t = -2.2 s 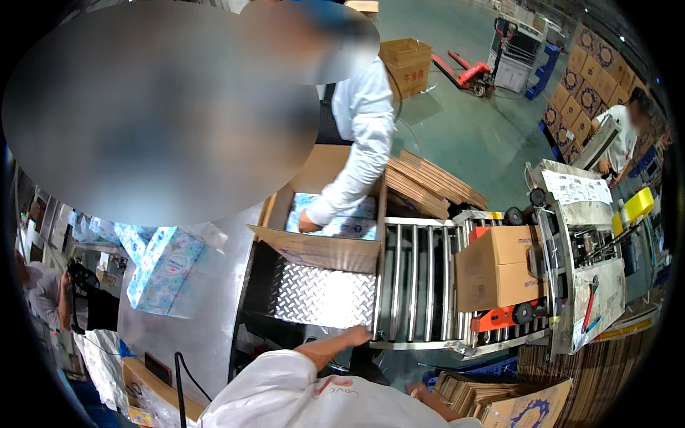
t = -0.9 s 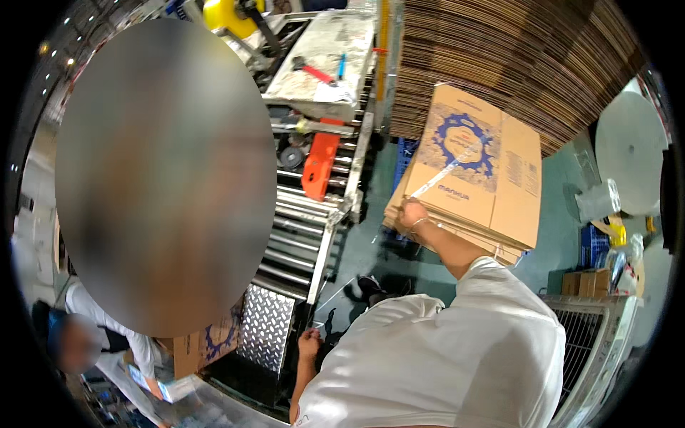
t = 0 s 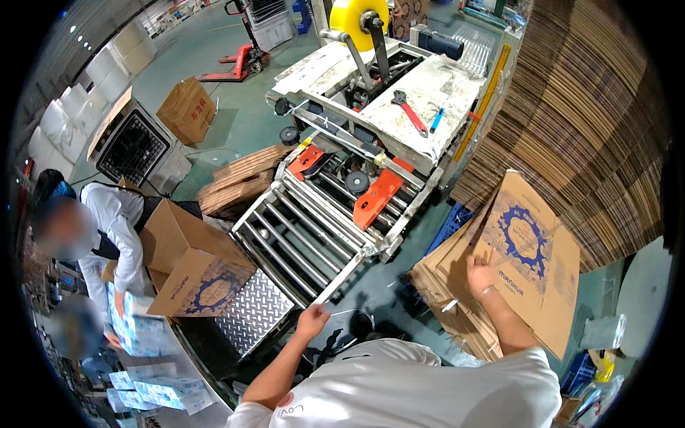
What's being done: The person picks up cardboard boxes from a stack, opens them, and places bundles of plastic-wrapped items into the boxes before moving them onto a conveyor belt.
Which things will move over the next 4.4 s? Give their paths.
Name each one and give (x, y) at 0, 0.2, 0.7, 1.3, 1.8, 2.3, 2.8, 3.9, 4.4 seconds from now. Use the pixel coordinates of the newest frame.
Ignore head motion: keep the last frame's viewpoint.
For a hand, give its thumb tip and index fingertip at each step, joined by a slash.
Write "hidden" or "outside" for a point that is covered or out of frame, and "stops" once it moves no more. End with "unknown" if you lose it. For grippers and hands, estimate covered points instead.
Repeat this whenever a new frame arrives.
brown Manhua cardboard box: (527, 257) (521, 279) (364, 293) (220, 344) (213, 348) (223, 321) (237, 330) (219, 293) (215, 266)
left hand: (329, 315)/(323, 310) (419, 289)/(415, 253) (243, 294)/(239, 273) (177, 402)/(175, 398) (173, 386)/(169, 386) (177, 345)/(175, 339) (258, 415)/(253, 389) (164, 326)/(157, 327) (172, 304)/(188, 294)
right hand: (467, 276)/(469, 262) (473, 307)/(466, 284) (610, 205)/(613, 200) (312, 195)/(303, 207) (281, 245)/(295, 209) (267, 276)/(281, 270) (284, 356)/(301, 345) (298, 256)/(313, 257) (246, 232)/(256, 234)

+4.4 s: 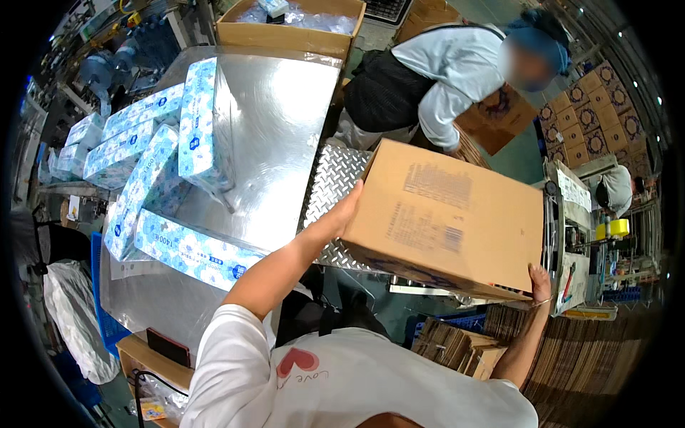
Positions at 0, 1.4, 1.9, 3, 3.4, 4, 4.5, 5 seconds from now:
brown Manhua cardboard box: (444, 219) (380, 240) (385, 255) stops
blue floral tissue pack: (198, 254) (198, 254) (189, 251) (373, 288) stops
blue floral tissue pack: (144, 190) (153, 193) (146, 204) (380, 258) (385, 269) (393, 275) (400, 279) hidden
blue floral tissue pack: (120, 153) (120, 153) (120, 153) (161, 170) (183, 195) (444, 235) (422, 223) (401, 224)
left hand: (366, 184)/(379, 191) (151, 186)/(137, 159) (137, 227)/(120, 212) (209, 182)/(190, 157) (162, 212)/(149, 192) (410, 256)/(425, 239) (409, 260)/(409, 242) (386, 236)/(356, 216)
right hand: (526, 267)/(516, 266) (426, 225)/(440, 198) (219, 258)/(189, 214) (378, 264)/(372, 243) (385, 273)/(382, 248) (371, 279)/(373, 269) (373, 282)/(375, 274) (389, 251)/(399, 230)

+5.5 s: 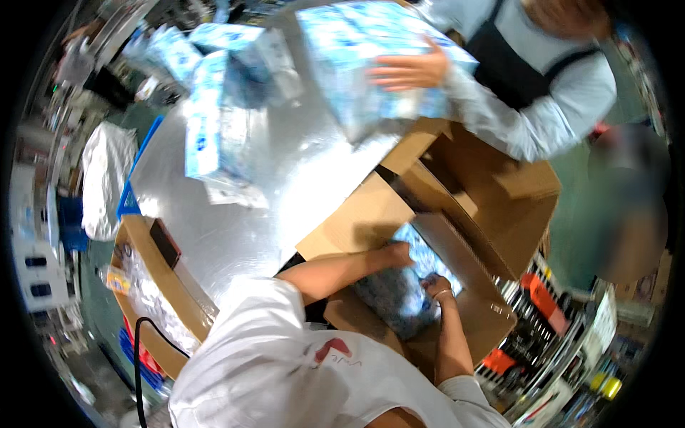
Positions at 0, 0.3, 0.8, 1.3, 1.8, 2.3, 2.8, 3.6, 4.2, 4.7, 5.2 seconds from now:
blue floral tissue pack: (219, 123) (219, 123) (218, 171) (276, 165) (400, 298) (384, 300) (402, 297) stops
blue floral tissue pack: (177, 56) (177, 56) (177, 56) (177, 56) (177, 56) (177, 56) (177, 56) (200, 160) (220, 199) (212, 219) (434, 305)
blue floral tissue pack: hidden hidden hidden hidden hidden (177, 68) (177, 68) (178, 121) (228, 155) (221, 163) (468, 284)
left hand: (406, 259)/(405, 253) (198, 220)/(193, 211) (208, 298)/(212, 302) (159, 310)/(161, 308) (213, 186)/(218, 201) (348, 214)/(356, 216) (129, 294)/(137, 286) (191, 179)/(173, 148) (140, 199)/(148, 201) (150, 168)/(155, 157) (434, 255)/(440, 246)
right hand: (420, 284)/(428, 271) (293, 208)/(295, 186) (208, 210)/(213, 196) (288, 162)/(298, 140) (403, 327)/(408, 301) (384, 321)/(398, 294) (320, 235)/(325, 212) (221, 173)/(236, 148) (288, 145)/(312, 121) (265, 191)/(290, 171) (455, 335)/(487, 322)

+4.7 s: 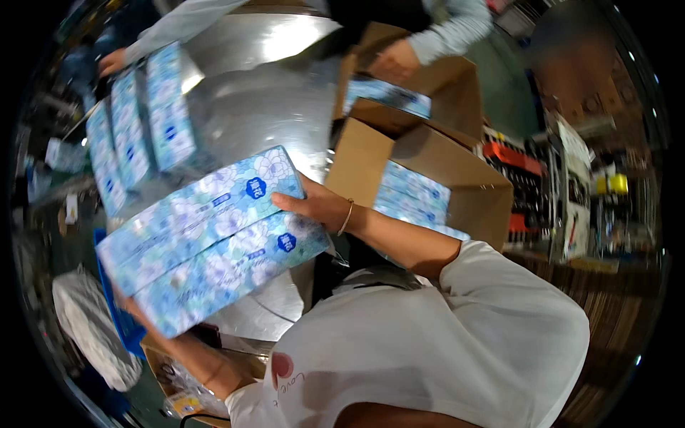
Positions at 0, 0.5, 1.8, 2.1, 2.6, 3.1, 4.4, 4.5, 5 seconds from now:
brown Manhua cardboard box: (423, 187) (423, 187) (421, 213) (431, 203) (481, 173) (495, 168) hidden hidden hidden
brown Manhua cardboard box: hidden (523, 313) (523, 313) (523, 313) (523, 313) (523, 313) (526, 332) (528, 337) (577, 336)
blue floral tissue pack: (230, 273) (441, 206) hidden hidden hidden hidden hidden hidden hidden
blue floral tissue pack: (198, 217) (453, 173) hidden hidden hidden hidden hidden hidden hidden
left hand: (132, 280)/(127, 267) (417, 167)/(417, 158) (413, 210)/(397, 185) (418, 213)/(397, 199) (483, 164)/(474, 147) (356, 253)/(353, 253) (423, 253)/(419, 252) (434, 256)/(430, 256) (537, 287)/(542, 278)
right hand: (279, 199)/(272, 175) (472, 215)/(487, 190) (465, 231)/(473, 220) (473, 172)/(475, 166) (506, 171)/(515, 168) (395, 312)/(395, 312) (483, 312)/(486, 309) (487, 320)/(491, 317) (571, 349)/(581, 350)

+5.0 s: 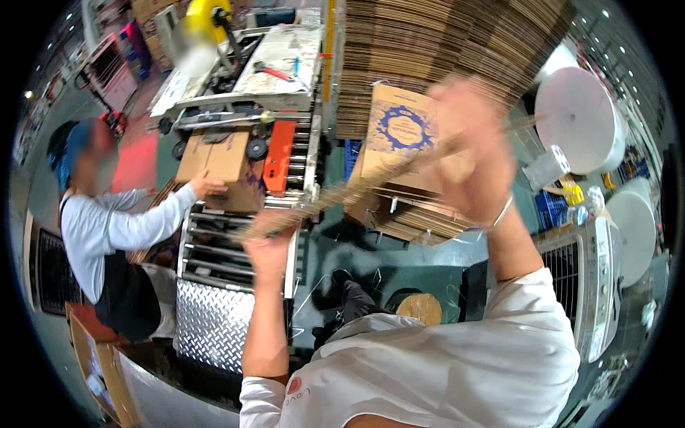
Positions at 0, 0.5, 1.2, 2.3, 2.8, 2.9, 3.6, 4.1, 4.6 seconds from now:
brown Manhua cardboard box: (385, 177) (221, 297) (196, 316) (217, 340) (202, 356) (194, 357) (226, 317) (215, 290) (209, 335)
left hand: (298, 226)/(287, 213) (173, 414)/(165, 401) (152, 387)/(148, 395) (196, 333)/(199, 340) (242, 369)/(206, 353) (227, 366)/(188, 365) (195, 383)/(180, 386) (198, 366)/(203, 348) (207, 387)/(188, 383)
right hand: (440, 154)/(448, 124) (315, 121)/(297, 125) (240, 209)/(242, 185) (212, 311)/(212, 291) (142, 336)/(148, 331) (129, 342)/(125, 330) (252, 206)/(261, 204) (227, 195)/(234, 204) (213, 257)/(205, 245)

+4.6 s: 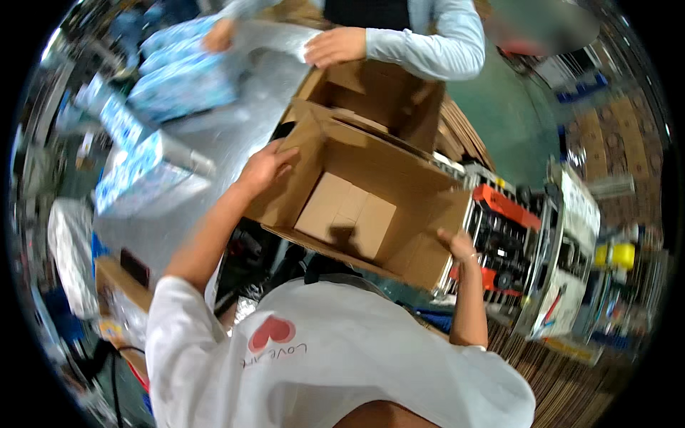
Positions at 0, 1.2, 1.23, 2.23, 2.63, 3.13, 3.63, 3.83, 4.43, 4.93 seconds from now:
brown Manhua cardboard box: (359, 203) (302, 198) stops
blue floral tissue pack: (144, 174) (175, 215) (176, 215) (340, 247) (324, 254) hidden hidden hidden hidden hidden
blue floral tissue pack: (120, 120) (112, 135) (111, 136) (319, 141) (330, 223) hidden hidden hidden hidden hidden
blue floral tissue pack: hidden (70, 118) (70, 118) (70, 118) (70, 118) (104, 132) (92, 192) (93, 214) (150, 197) (286, 222)
blue floral tissue pack: hidden (135, 99) (135, 99) (135, 99) (135, 99) (135, 99) (151, 88) (155, 113) (198, 123) (329, 106)
left hand: (287, 170)/(293, 144) (183, 225)/(170, 201) (181, 226)/(169, 202) (324, 253)/(338, 237) (179, 123)/(170, 110) (150, 139)/(126, 138) (154, 204)/(129, 190) (161, 234)/(136, 212) (134, 200)/(134, 182) (307, 251)/(329, 231)
right hand: (439, 232)/(448, 218) (149, 139)/(148, 105) (152, 141)/(150, 105) (383, 206)/(393, 151) (345, 235)/(351, 226) (166, 125)/(181, 112) (183, 102)/(193, 99) (215, 127)/(219, 123) (207, 129)/(224, 105) (398, 212)/(438, 159)

